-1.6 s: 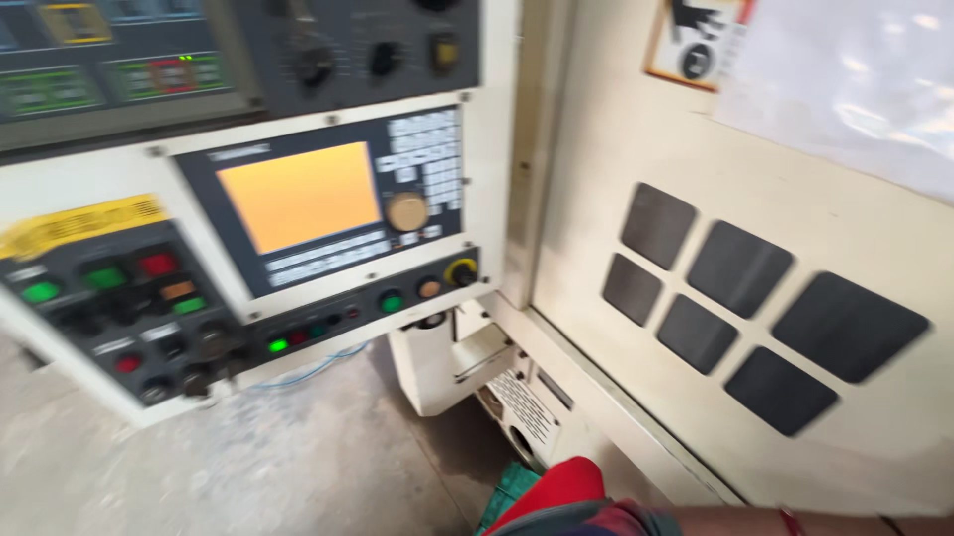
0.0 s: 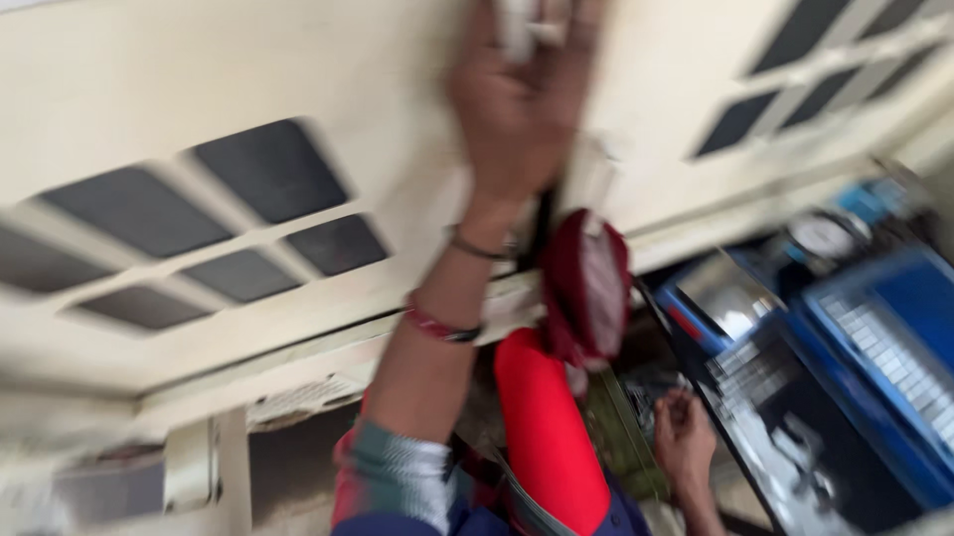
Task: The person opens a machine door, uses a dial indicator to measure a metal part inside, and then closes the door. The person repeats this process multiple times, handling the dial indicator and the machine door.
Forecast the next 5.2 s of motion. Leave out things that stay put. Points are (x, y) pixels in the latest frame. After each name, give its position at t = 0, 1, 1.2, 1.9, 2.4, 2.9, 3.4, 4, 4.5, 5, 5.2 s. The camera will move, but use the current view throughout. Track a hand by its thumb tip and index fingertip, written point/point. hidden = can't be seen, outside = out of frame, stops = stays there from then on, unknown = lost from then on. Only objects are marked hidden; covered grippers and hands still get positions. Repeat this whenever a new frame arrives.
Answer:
cream sliding machine door with six windows and paper notice: (238, 164) (301, 137) (257, 141) (172, 125) (176, 139) stops
cylindrical metal rod: hidden hidden (772, 408) (599, 150) (558, 106) (567, 127) (571, 118) (575, 113) (565, 118) stops
left hand: (582, 18)/(556, 6) (554, 16)/(517, 44) (571, 19)/(538, 40) outside outside outside outside outside outside outside outside
right hand: (661, 401)/(674, 394) (787, 384)/(782, 399) (785, 381)/(787, 394) (597, 103)/(569, 79) (524, 87)/(518, 101) (539, 111)/(521, 95) (544, 97)/(526, 82) (529, 101)/(531, 97) (517, 96)/(521, 81) (517, 97)/(523, 89) (517, 96)/(524, 92)

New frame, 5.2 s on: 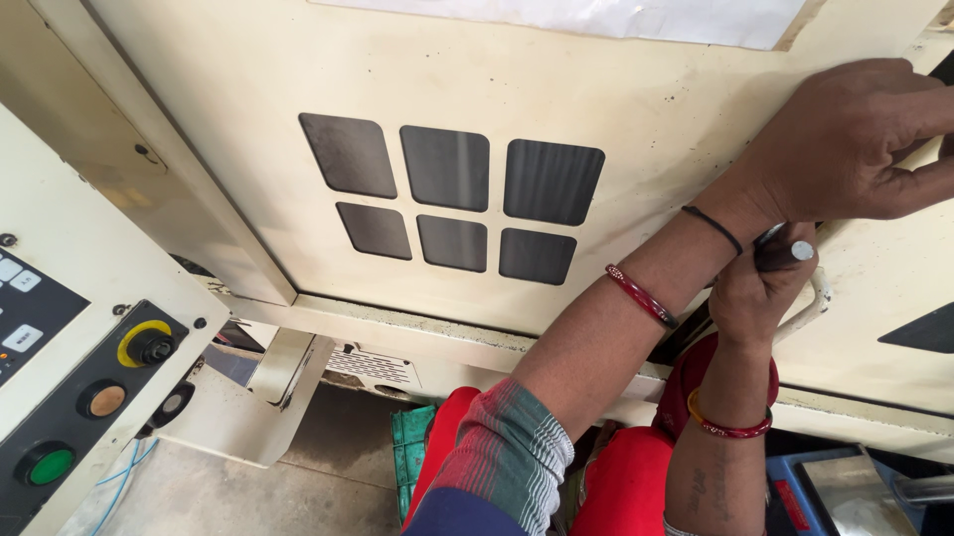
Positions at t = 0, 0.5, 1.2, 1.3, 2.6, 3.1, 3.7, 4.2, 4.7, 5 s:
left hand: outside/(935, 158) outside/(944, 159) outside outside outside outside/(953, 156) outside/(953, 156) outside/(950, 159) outside outside

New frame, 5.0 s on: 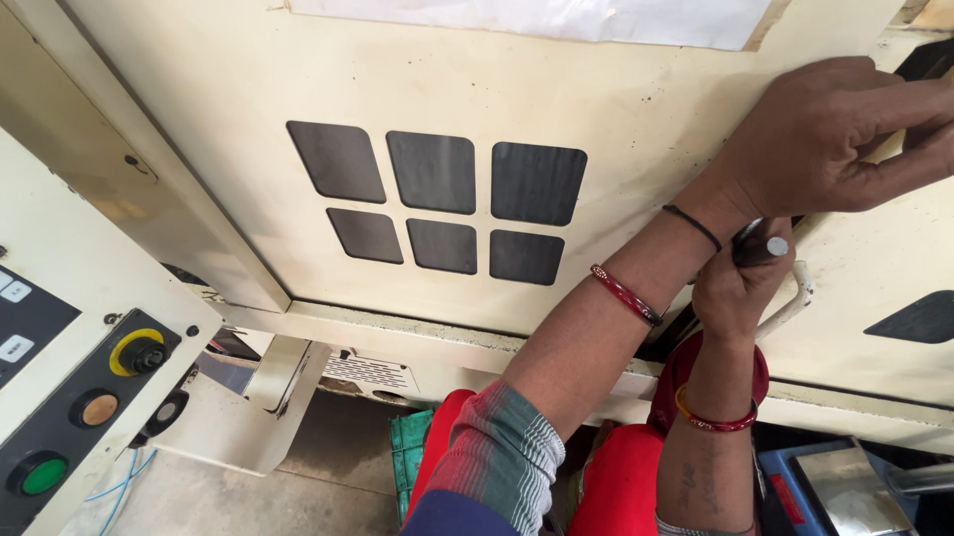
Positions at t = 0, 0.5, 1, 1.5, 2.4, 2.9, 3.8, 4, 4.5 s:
left hand: outside outside/(920, 153) outside/(918, 152) outside/(942, 138) outside/(917, 151) outside/(935, 146) outside/(927, 154) stops

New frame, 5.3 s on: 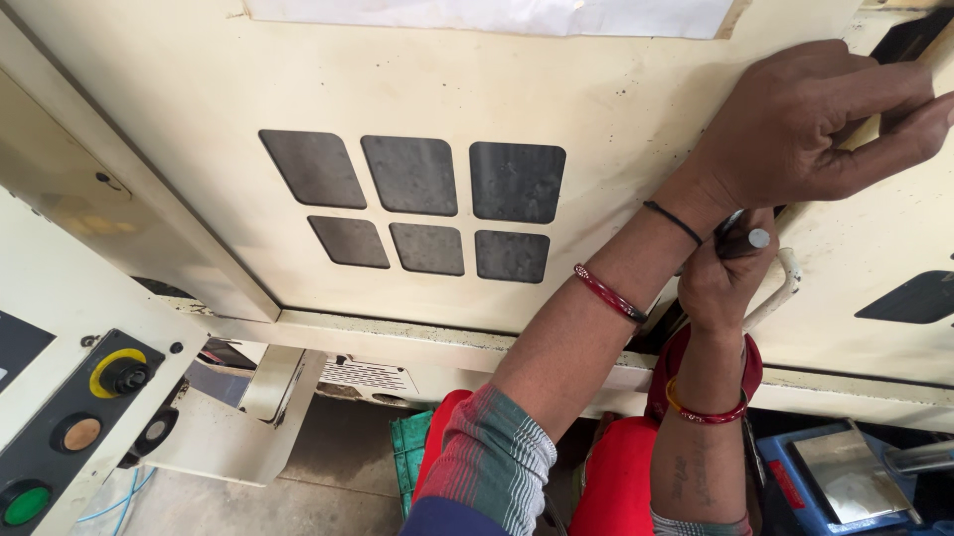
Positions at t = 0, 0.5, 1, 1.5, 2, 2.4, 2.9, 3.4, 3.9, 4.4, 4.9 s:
left hand: (949, 128)/(929, 120) (953, 127)/(926, 122) (948, 128)/(927, 118) (951, 127)/(929, 121) outside/(912, 137) (953, 132)/(914, 137) (949, 131)/(933, 118) stops

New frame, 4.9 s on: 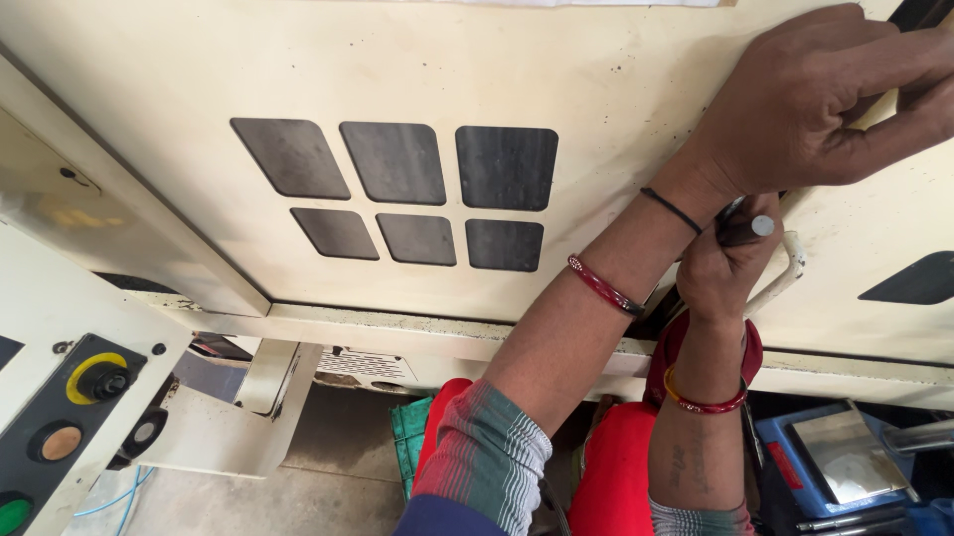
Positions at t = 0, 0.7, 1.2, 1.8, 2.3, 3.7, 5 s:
left hand: outside outside outside/(947, 101) outside/(926, 110) outside/(913, 118) (953, 120)/(945, 99) outside/(900, 130)
right hand: (702, 191)/(714, 175) (705, 192)/(713, 186) (704, 193)/(713, 189) (705, 196)/(713, 193) stops

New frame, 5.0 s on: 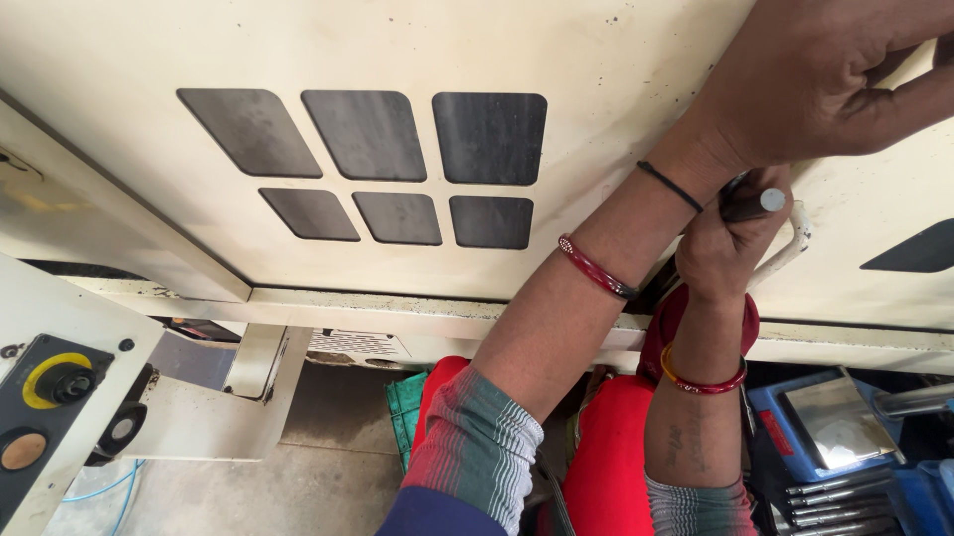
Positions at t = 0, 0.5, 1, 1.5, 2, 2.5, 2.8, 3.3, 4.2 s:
left hand: outside/(931, 82) outside/(938, 77) outside outside/(953, 66) outside/(947, 74) outside outside outside outside

